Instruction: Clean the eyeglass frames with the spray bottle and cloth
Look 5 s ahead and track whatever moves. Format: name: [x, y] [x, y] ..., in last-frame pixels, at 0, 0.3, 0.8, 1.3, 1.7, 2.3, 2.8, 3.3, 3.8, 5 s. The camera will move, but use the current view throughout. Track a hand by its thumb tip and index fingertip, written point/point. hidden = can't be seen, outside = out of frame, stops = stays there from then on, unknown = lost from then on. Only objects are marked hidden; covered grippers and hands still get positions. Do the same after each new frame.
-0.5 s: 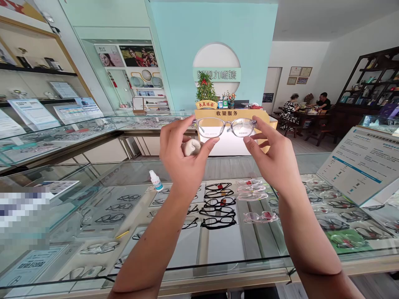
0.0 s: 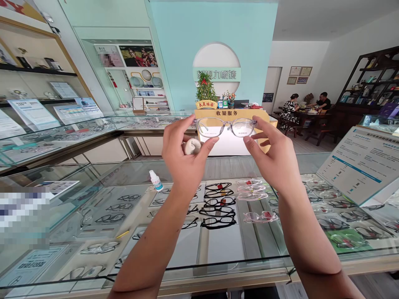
clear gray-blue eyeglasses: [226, 127] [226, 126] [226, 127] [225, 126] [225, 124] [225, 126] [229, 152] [226, 169] [226, 169] [228, 172]
cream cleaning cloth: [193, 147] [192, 145] [193, 148] [190, 146] [189, 145] [193, 144] [203, 167] [205, 182] stops
left hand: [215, 138]/[195, 117] [214, 137]/[195, 116] [216, 138]/[193, 117] [214, 137]/[190, 114] [212, 136]/[190, 113] [217, 136]/[194, 115] [221, 159]/[206, 142] [220, 174]/[207, 162] [221, 176]/[209, 163] [224, 177]/[210, 165]
right hand: [247, 138]/[247, 116] [247, 137]/[248, 116] [245, 134]/[247, 115] [249, 130]/[247, 116] [260, 123]/[251, 114] [255, 123]/[251, 117] [252, 153]/[248, 149] [244, 169]/[241, 165] [244, 170]/[240, 166] [247, 168]/[241, 166]

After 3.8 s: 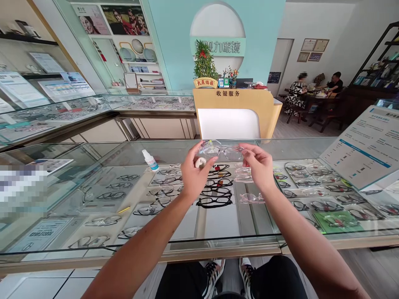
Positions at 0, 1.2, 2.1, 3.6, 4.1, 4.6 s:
clear gray-blue eyeglasses: [222, 150] [223, 153] [232, 166] [252, 189] stops
clear pale pink eyeglasses: [244, 178] [244, 178] [244, 178] [267, 181] [268, 178] [264, 175]
cream cleaning cloth: [200, 163] [200, 162] [210, 166] [252, 178] [253, 174] [251, 170]
left hand: [217, 157]/[203, 143] [220, 158]/[205, 145] [230, 170]/[222, 150] [254, 183]/[249, 185] [255, 181]/[250, 181] [250, 176]/[248, 175]
right hand: [242, 151]/[238, 147] [245, 150]/[239, 147] [233, 166]/[234, 170] [277, 132]/[271, 146] [264, 134]/[261, 145] unknown

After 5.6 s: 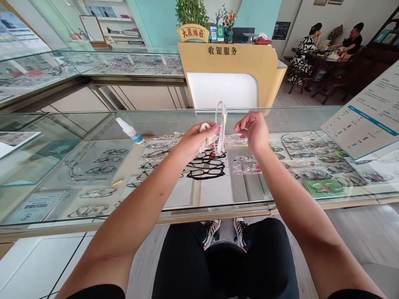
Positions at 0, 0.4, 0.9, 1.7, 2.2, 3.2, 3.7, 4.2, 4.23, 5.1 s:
cream cleaning cloth: [207, 134] [204, 133] [204, 131] [202, 130] [202, 130] [203, 131] [202, 129] [198, 127] [197, 127] [206, 132]
left hand: [221, 127]/[214, 131] [222, 127]/[216, 132] [222, 128]/[216, 131] [223, 130]/[218, 131] [222, 128]/[217, 131] [221, 127]/[218, 130] [221, 128]/[217, 131] [217, 127]/[212, 130] [217, 128]/[212, 131] [228, 134]/[223, 135]
right hand: [250, 104]/[244, 127] [231, 122]/[231, 134] [223, 129]/[228, 133] [219, 131]/[224, 134] [220, 130]/[225, 135] [219, 129]/[225, 133] [221, 130]/[225, 133] [242, 114]/[243, 119] [244, 113]/[244, 119] [229, 124]/[232, 123]

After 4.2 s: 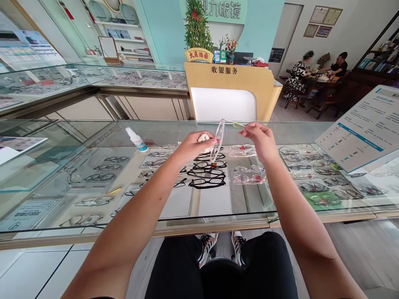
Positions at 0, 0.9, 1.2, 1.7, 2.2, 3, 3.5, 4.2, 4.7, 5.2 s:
clear pale pink eyeglasses: [219, 140] [229, 143] [220, 136] [212, 129] [223, 135] [232, 133] [231, 134] [232, 133] [231, 131] [222, 137]
cream cleaning cloth: [204, 139] [211, 144] [204, 138] [197, 134] [206, 140] [209, 160] stops
small white spray bottle with blue label: [137, 140] [137, 140] [137, 140] [137, 140] [137, 140] [137, 140] [136, 136] [135, 133] [191, 132] [199, 138]
left hand: [220, 140]/[215, 142] [231, 146]/[225, 146] [223, 136]/[218, 138] [214, 129]/[210, 132] [225, 138]/[221, 139] [214, 155]/[211, 156] [155, 130]/[128, 117] [149, 137]/[140, 132] [189, 113]/[203, 127] [203, 125]/[207, 137]
right hand: [245, 127]/[245, 132] [231, 137]/[234, 135] [239, 138]/[236, 128] [231, 139]/[231, 134] [216, 146]/[215, 140] [226, 141]/[224, 137] [227, 141]/[225, 137] [228, 140]/[226, 137] [226, 136]/[224, 137] [220, 145]/[214, 143]

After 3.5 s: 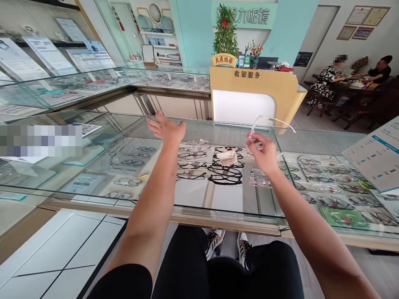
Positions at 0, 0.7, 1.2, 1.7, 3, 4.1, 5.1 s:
small white spray bottle with blue label: [170, 129] [167, 126] [222, 128] [226, 134] hidden [170, 132] [170, 132]
left hand: [183, 125]/[164, 112] [177, 131]/[170, 126] [218, 112]/[227, 126] [228, 124]/[229, 135] unknown
right hand: [247, 141]/[246, 137] [249, 141]/[246, 137] [249, 136]/[246, 137] [242, 143]/[236, 141] [252, 137]/[243, 134] stops

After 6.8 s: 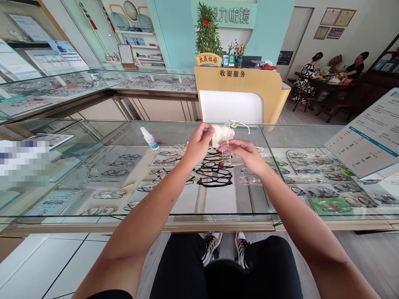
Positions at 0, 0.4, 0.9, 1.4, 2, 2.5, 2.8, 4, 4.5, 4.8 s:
clear pale pink eyeglasses: [228, 142] [227, 142] [226, 144] [224, 143] [223, 145] [221, 147] stops
left hand: [214, 128]/[210, 134] [221, 131]/[216, 137] [228, 138]/[218, 132] [228, 138]/[225, 136] [231, 142]/[225, 138] [225, 131]/[222, 141] [219, 129]/[219, 143] [219, 135]/[221, 138] [231, 143]/[223, 141] [220, 130]/[218, 144]
right hand: [226, 147]/[220, 148] [226, 147]/[220, 150] [229, 150]/[221, 154] [230, 150]/[223, 154] [227, 150]/[221, 152] [223, 152]/[219, 160] [225, 149]/[219, 156] [230, 146]/[224, 155] [226, 149]/[220, 157] [226, 148]/[220, 157]

